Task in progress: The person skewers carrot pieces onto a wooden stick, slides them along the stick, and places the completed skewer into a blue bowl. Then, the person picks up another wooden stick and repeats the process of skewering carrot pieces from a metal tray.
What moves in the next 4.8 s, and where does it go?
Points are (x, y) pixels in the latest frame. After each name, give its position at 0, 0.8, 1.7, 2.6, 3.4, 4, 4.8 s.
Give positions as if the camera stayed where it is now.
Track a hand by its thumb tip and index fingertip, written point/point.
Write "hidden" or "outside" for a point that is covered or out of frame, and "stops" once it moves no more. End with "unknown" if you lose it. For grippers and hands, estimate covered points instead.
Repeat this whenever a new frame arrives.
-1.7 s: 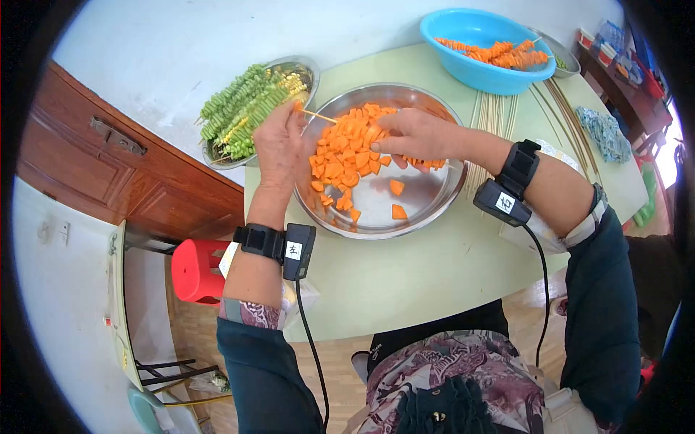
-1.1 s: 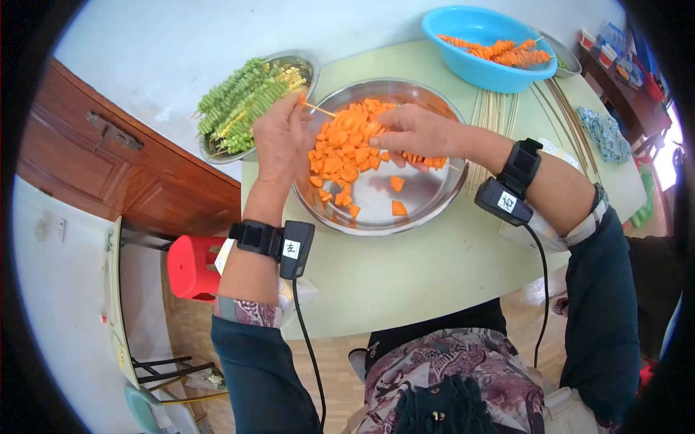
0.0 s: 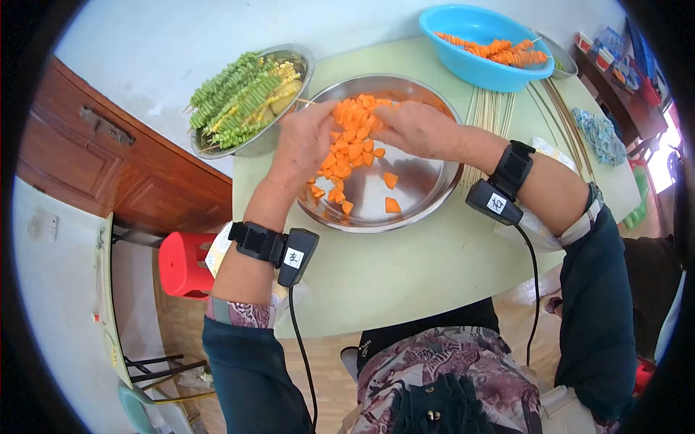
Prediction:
wooden skewer with carrot slices: (376, 123) (380, 113) (375, 121) (377, 124) (376, 124) (374, 131) (371, 139)
carrot piece: hidden (363, 132) (288, 99) stops
left hand: (326, 118)/(337, 102) (346, 153)/(360, 145) (286, 104)/(284, 91) (291, 108)/(287, 95) stops
right hand: (374, 133)/(386, 124) (378, 127)/(390, 116) (379, 136)/(383, 121) (380, 137)/(391, 126) (380, 137)/(388, 124) (371, 144)/(390, 143) (366, 142)/(385, 150)

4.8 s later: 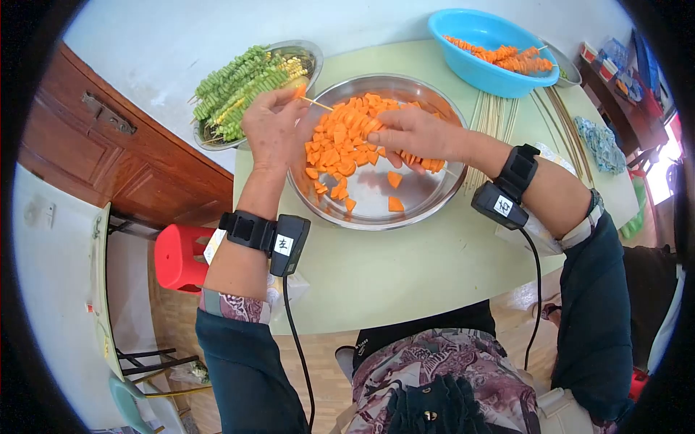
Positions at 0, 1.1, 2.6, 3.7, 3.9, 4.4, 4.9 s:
wooden skewer with carrot slices: (377, 136) (383, 127) (387, 108) (376, 117) stops
carrot piece: (300, 93) (308, 93) (347, 82) hidden hidden hidden hidden
left hand: (299, 100)/(295, 92) (310, 101)/(307, 94) (330, 144)/(337, 135) (291, 92)/(294, 88) (290, 91)/(290, 87) (293, 92)/(291, 89) (295, 93)/(296, 89)
right hand: (372, 139)/(390, 148) (378, 137)/(392, 131) (380, 113)/(389, 120) (378, 133)/(384, 121) (378, 133)/(387, 123) (379, 134)/(393, 128) (380, 136)/(395, 128)

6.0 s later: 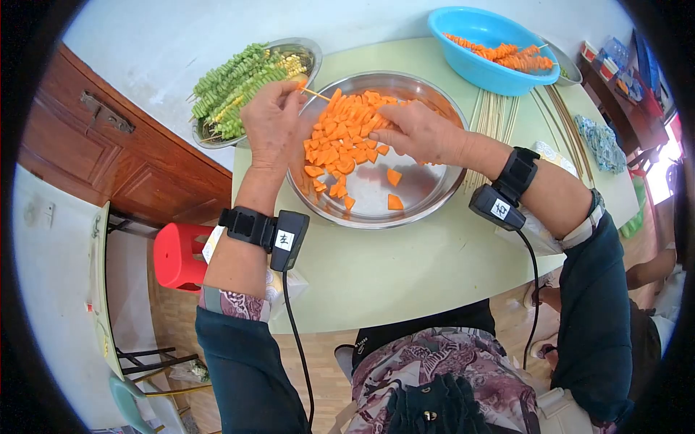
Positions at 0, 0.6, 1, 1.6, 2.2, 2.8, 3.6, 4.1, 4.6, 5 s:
wooden skewer with carrot slices: (376, 123) (377, 132) (378, 126) (376, 131) (382, 114) (373, 107) (374, 118) (375, 120) (374, 124) (375, 129)
carrot piece: (301, 81) (306, 86) (329, 97) (330, 101) (340, 92) (328, 86) hidden hidden hidden hidden
carrot piece: hidden hidden hidden hidden hidden (312, 97) (293, 90) (293, 91) (296, 89) (301, 89)
left hand: (294, 93)/(297, 86) (298, 95)/(300, 89) (319, 102)/(323, 95) (323, 104)/(328, 97) (318, 158)/(322, 145) (314, 108)/(314, 95) (292, 92)/(290, 85) (292, 92)/(291, 88) (294, 95)/(294, 89) (297, 97)/(299, 91)
right hand: (372, 133)/(394, 134) (369, 137)/(389, 142) (370, 134)/(391, 140) (368, 135)/(385, 145) (379, 124)/(398, 126) (376, 122)/(389, 119) (376, 135)/(392, 127) (377, 135)/(385, 124) (373, 138)/(394, 133) (369, 137)/(388, 147)

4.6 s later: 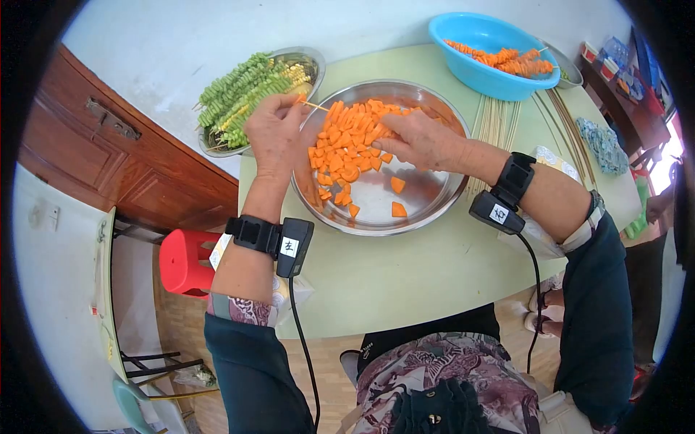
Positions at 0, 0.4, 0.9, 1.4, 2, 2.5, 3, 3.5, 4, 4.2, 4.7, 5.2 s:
wooden skewer with carrot slices: (378, 132) (378, 137) (378, 136) (380, 135) (383, 136) (386, 116) (389, 115) (373, 114) (375, 130) (374, 131) stops
carrot piece: (301, 99) (306, 99) (327, 110) (331, 112) (334, 113) (343, 97) (342, 93) hidden hidden hidden hidden hidden
left hand: (299, 105)/(298, 99) (302, 106)/(303, 100) (322, 113)/(325, 108) (326, 115)/(330, 109) (328, 114)/(331, 110) (332, 119)/(333, 107) (340, 150)/(348, 145) (311, 107)/(313, 103) (296, 103)/(299, 99) stops
right hand: (377, 146)/(397, 141) (373, 145)/(392, 155) (375, 145)/(395, 151) (378, 148)/(396, 153) (378, 145)/(395, 146) (380, 127)/(393, 128) (382, 124)/(396, 127) (376, 131)/(392, 128) (379, 147)/(392, 140) (382, 147)/(390, 139) (379, 150)/(397, 144) (374, 145)/(389, 158)

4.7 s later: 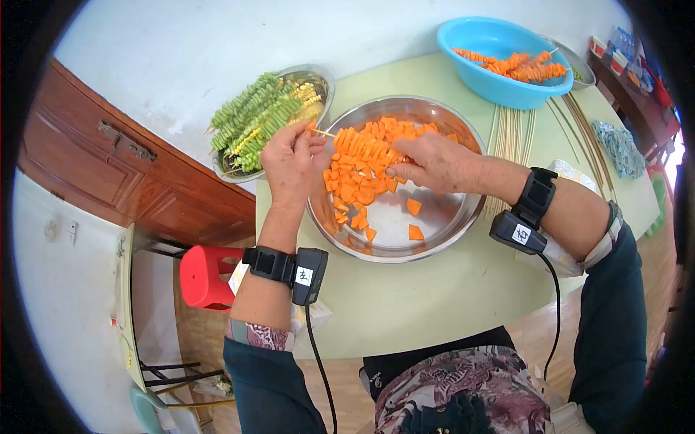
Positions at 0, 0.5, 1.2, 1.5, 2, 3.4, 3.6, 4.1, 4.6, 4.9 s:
wooden skewer with carrot slices: (389, 155) (389, 160) (390, 160) (394, 151) (396, 145) (389, 138) (386, 143) (387, 157) (390, 161) (391, 167)
carrot piece: (311, 126) (312, 123) (311, 123) (336, 125) (343, 116) hidden hidden hidden hidden hidden
carrot piece: hidden hidden hidden hidden hidden (335, 144) (308, 128) (304, 128) (305, 126) (310, 125)
left hand: (306, 133)/(310, 124) (309, 132)/(311, 121) (309, 131)/(310, 123) (328, 135)/(330, 127) (350, 165)/(350, 162) (336, 150)/(333, 136) (312, 132)/(309, 122) stops
right hand: (392, 174)/(410, 166) (386, 171)/(402, 183) (385, 169)/(403, 175) (387, 160)/(409, 166) (388, 152)/(401, 153) (386, 152)/(400, 149) (385, 159)/(408, 159) (389, 171)/(409, 165) (387, 169)/(406, 169) (380, 171)/(397, 186)

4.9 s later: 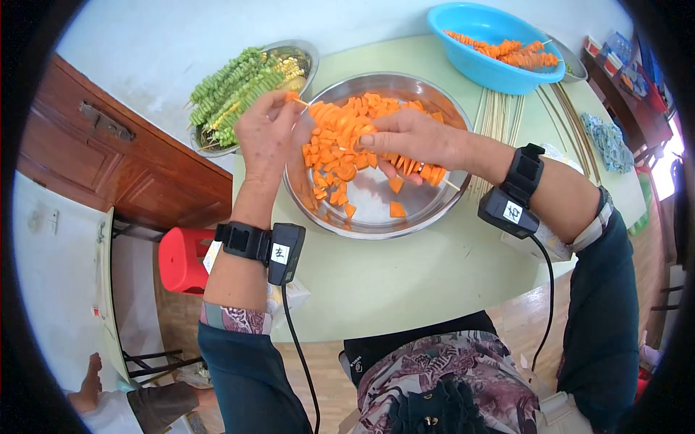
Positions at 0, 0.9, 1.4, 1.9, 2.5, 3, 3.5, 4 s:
wooden skewer with carrot slices: (376, 140) (379, 132) (388, 107) (384, 115) (378, 113) (375, 129) (374, 130) (370, 132)
carrot piece: (292, 97) (319, 103) (335, 67) (330, 84) (324, 83) hidden hidden hidden
left hand: (292, 104)/(291, 97) (315, 111)/(315, 100) (312, 114)/(315, 100) (341, 174)/(343, 161) (330, 136)/(333, 127) (288, 105)/(288, 95) (290, 104)/(290, 96) (285, 106)/(282, 99)
right hand: (364, 143)/(381, 160) (372, 148)/(390, 146) (377, 110)/(392, 124) (376, 119)/(391, 126) (374, 124)/(395, 129) (379, 146)/(398, 142) (377, 145)/(397, 143) (372, 150)/(393, 146)

